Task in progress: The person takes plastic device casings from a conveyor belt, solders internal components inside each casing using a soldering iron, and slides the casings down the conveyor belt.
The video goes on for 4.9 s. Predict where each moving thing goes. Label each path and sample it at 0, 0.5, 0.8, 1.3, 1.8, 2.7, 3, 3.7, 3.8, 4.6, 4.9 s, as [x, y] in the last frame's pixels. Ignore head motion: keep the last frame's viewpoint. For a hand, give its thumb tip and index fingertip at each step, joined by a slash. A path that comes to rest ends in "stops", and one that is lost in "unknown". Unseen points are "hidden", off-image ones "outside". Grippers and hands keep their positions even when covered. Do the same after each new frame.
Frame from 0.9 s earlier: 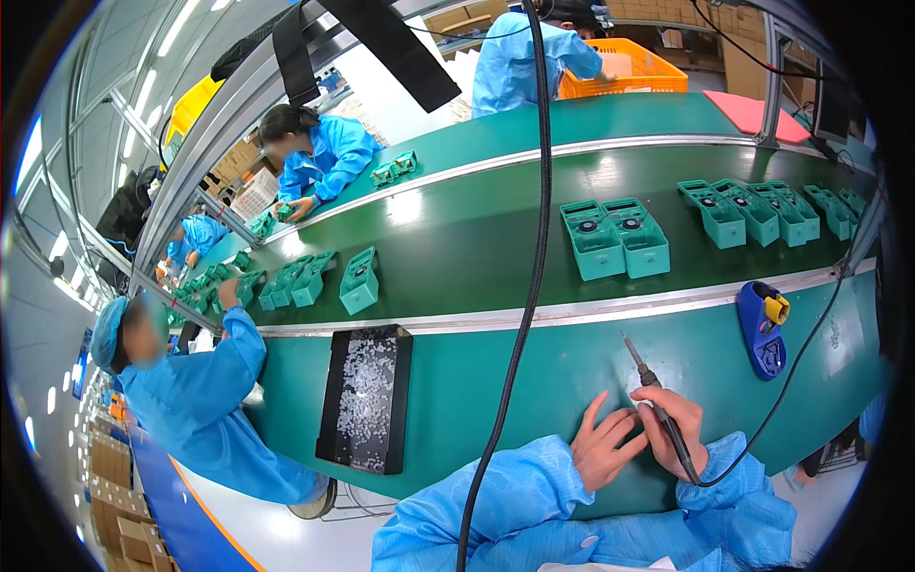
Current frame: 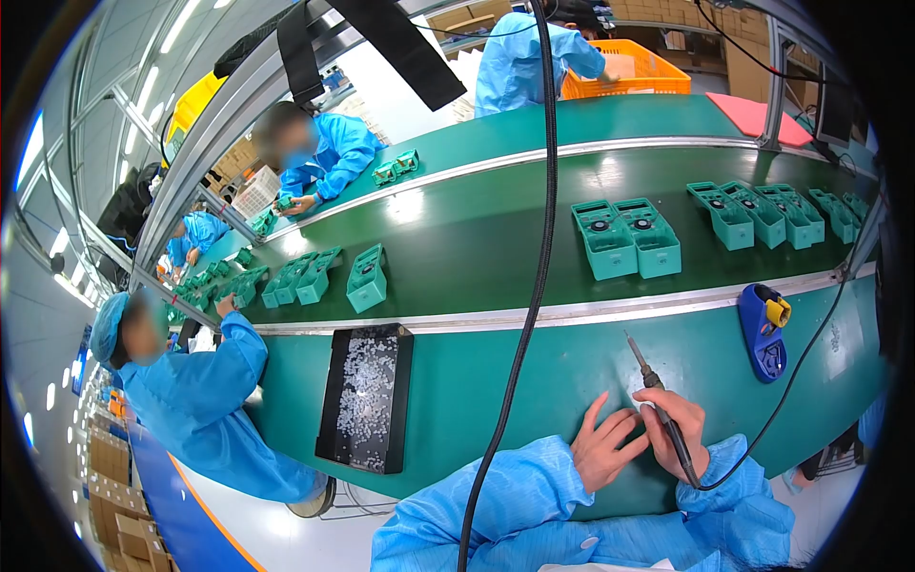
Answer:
black soldering iron: [663, 405] [663, 404] [664, 404] [663, 403] [676, 391] [692, 398] [689, 398] [726, 396] [719, 406] [662, 419] [660, 418]
green plastic device casing: [366, 277] [366, 277] [366, 277] [366, 277] [366, 277] hidden hidden [659, 369] [649, 373] [618, 365] [613, 365]
left hand: [631, 449]/[647, 433] [627, 451]/[646, 435] [627, 452]/[646, 434] [631, 450]/[647, 434] [609, 421]/[623, 393] [412, 276]/[400, 248] [425, 271]/[414, 248] [606, 461]/[610, 419] [612, 465]/[616, 426] [600, 460]/[605, 442] [603, 464]/[605, 441]

